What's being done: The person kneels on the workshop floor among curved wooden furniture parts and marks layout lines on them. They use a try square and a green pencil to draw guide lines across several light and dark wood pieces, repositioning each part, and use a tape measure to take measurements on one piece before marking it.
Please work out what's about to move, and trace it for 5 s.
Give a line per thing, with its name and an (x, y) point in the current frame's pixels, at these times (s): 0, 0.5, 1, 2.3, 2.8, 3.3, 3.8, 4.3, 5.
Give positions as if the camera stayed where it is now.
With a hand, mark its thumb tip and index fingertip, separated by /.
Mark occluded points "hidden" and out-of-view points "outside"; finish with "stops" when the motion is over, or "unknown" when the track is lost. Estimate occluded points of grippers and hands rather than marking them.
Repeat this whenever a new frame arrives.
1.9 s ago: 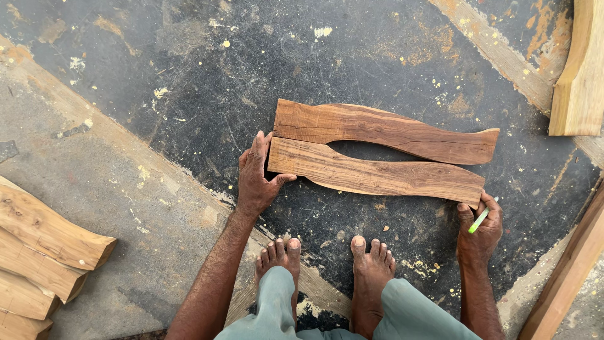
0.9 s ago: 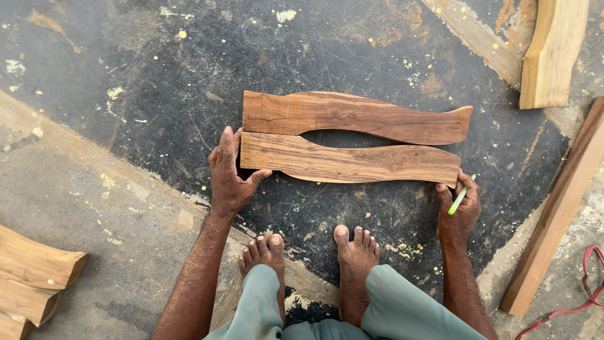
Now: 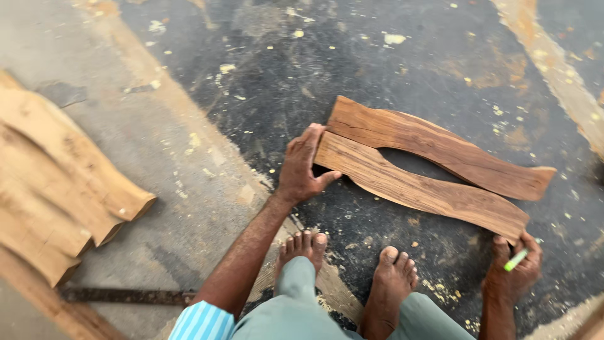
green pencil: (517, 259) (528, 255) outside outside (460, 147) (414, 142) (422, 138) outside (512, 267)
curved medium-brown wooden leg: (420, 192) (426, 188) (409, 189) (412, 190) (412, 190) (412, 190) (412, 190) (412, 190) (401, 193)
curved dark reddish wooden leg: (439, 146) (439, 146) (439, 146) (439, 146) (439, 146) (426, 142) (426, 143) (434, 144) (434, 144)
left hand: (343, 175)/(319, 125) (351, 172)/(326, 121) (319, 158)/(303, 125) (234, 167)/(220, 149) (313, 189)/(333, 113) (312, 191)/(348, 121) (312, 187)/(348, 120) (309, 161)/(285, 108) (298, 152)/(278, 127)
right hand: (500, 236)/(517, 234) (506, 235)/(527, 229) (540, 329)/(530, 324) (573, 339)/outside (421, 185)/(451, 128) (395, 170)/(400, 125) (396, 172)/(410, 128) (579, 211)/(595, 212) (494, 250)/(506, 247)

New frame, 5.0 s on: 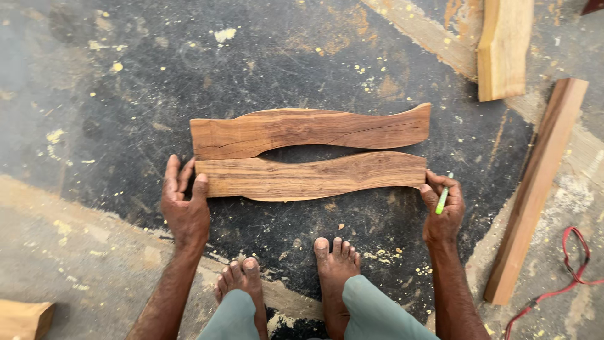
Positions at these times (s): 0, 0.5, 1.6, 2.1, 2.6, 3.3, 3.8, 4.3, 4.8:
green pencil: (444, 195) (459, 188) hidden hidden hidden hidden (341, 73) (287, 122) (282, 144)
curved medium-brown wooden leg: (311, 179) (326, 175) (311, 184) stops
long straight wooden plank: outside outside outside outside outside (61, 115) (145, 100) (156, 97) (156, 105)
left hand: (203, 177)/(173, 159) (217, 167)/(191, 148) (60, 330)/(41, 332) outside outside (218, 143)/(148, 109) (226, 118)/(222, 95) (224, 124)/(222, 102) (225, 129)/(224, 107)
right hand: (425, 187)/(433, 179) (439, 178)/(449, 170) unknown

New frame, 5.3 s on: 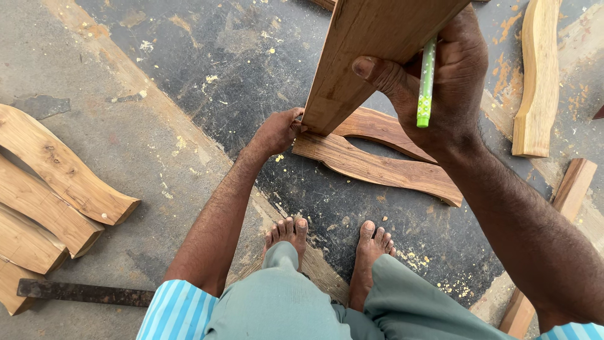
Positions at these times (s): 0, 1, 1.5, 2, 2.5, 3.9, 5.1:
green pencil: (427, 81) (438, 65) (437, 64) (436, 55) (433, 45) (416, 71) (407, 87)
long straight wooden plank: (370, 45) (371, 42) (368, 44) (362, 46) (358, 48) (356, 39) (370, 29)
left hand: (306, 123)/(312, 111) (317, 129)/(318, 113) (318, 128)/(313, 114) (316, 128)/(311, 115) (315, 126)/(310, 114) (324, 136)/(317, 123) outside
right hand: (365, 69)/(404, 17) (371, 60)/(407, 15) (372, 58)/(408, 12) (373, 52)/(397, 16) (371, 47)/(389, 17) (353, 69)/(381, 25) (357, 84)/(375, 28)

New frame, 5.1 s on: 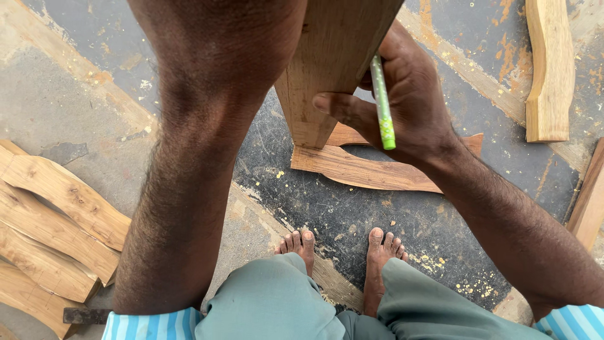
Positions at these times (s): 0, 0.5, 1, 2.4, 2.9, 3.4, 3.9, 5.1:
green pencil: (381, 102) (364, 165) (348, 167) (383, 172) (391, 213) (381, 189) (381, 186) (418, 148)
long straight wooden plank: (332, 52) (327, 45) (338, 45) (165, 96) (152, 145) stops
metal try square: (90, 315) (90, 315) (90, 315) (90, 315) (90, 315) (90, 315) (90, 315) (208, 241)
left hand: outside (148, 26)/(141, 8) (141, 52)/(149, 35) outside (119, 88)/(136, 117) (313, 175)/(277, 133) (324, 188)/(299, 145) (231, 241)/(219, 229)
right hand: (329, 106)/(341, 48) (349, 156)/(345, 151) (332, 160)/(331, 154) (372, 160)/(370, 151) (369, 215)/(375, 196) (358, 205)/(374, 169) (362, 203)/(372, 168) (391, 148)/(402, 130)

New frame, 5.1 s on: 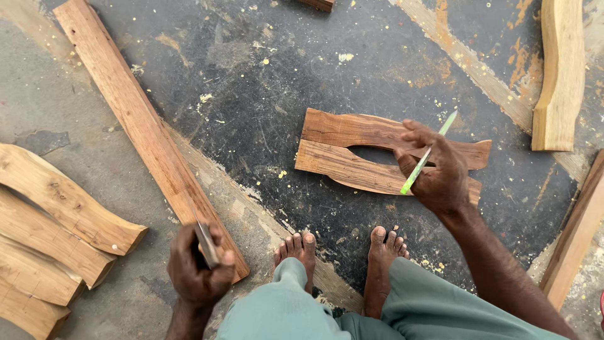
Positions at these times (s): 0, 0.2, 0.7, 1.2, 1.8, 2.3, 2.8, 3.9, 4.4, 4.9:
green pencil: (428, 153) (494, 138) (394, 193) (359, 219) (345, 219) (360, 210) (356, 204) (363, 206) stops
metal try square: (208, 246) (280, 113) (262, 126) (322, 132) (322, 131) (348, 145) (342, 140) stops
left hand: (230, 244)/(216, 229) (206, 179)/(236, 157) (301, 220)/(292, 181) (316, 211)/(314, 184) (310, 197)/(309, 178) (312, 203)/(324, 185) (304, 202)/(316, 191) (308, 201)/(319, 190) stops
right hand: (399, 152)/(411, 133) (437, 142)/(471, 110) (370, 196)/(371, 180) (341, 237)/(346, 196) (327, 231)/(337, 196) (342, 209)/(350, 188) (340, 202)/(345, 190) (343, 203)/(350, 195) stops

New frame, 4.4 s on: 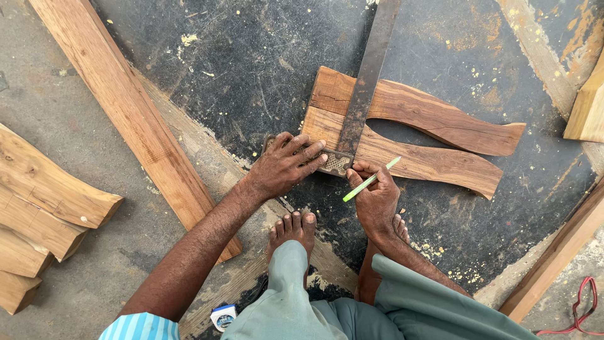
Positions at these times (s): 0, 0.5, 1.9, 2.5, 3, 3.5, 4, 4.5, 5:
green pencil: (371, 179) (371, 179) (376, 199) (385, 217) (349, 215) (358, 170) (412, 148) (403, 139) (397, 138)
metal try square: (359, 106) (358, 105) (218, 49) (213, 39) stops
blue and white tape measure: (224, 317) (224, 317) (224, 317) (224, 317) (211, 302) (342, 205) (418, 168) (411, 155) (409, 154)
left hand: (306, 170)/(324, 158) (305, 171)/(322, 157) (223, 115)/(225, 95) (214, 300)/(197, 307) (197, 281)/(204, 273) (338, 182)/(324, 184) (303, 119)/(300, 119) (300, 114)/(294, 116) (298, 114)/(296, 118)
right hand: (350, 174)/(357, 167) (348, 174)/(355, 167) (355, 193)/(358, 185) (361, 210)/(354, 207) (334, 222)/(328, 210) (333, 223)/(365, 162) (394, 157)/(405, 158) (392, 147)/(401, 146) (391, 148)/(400, 146)

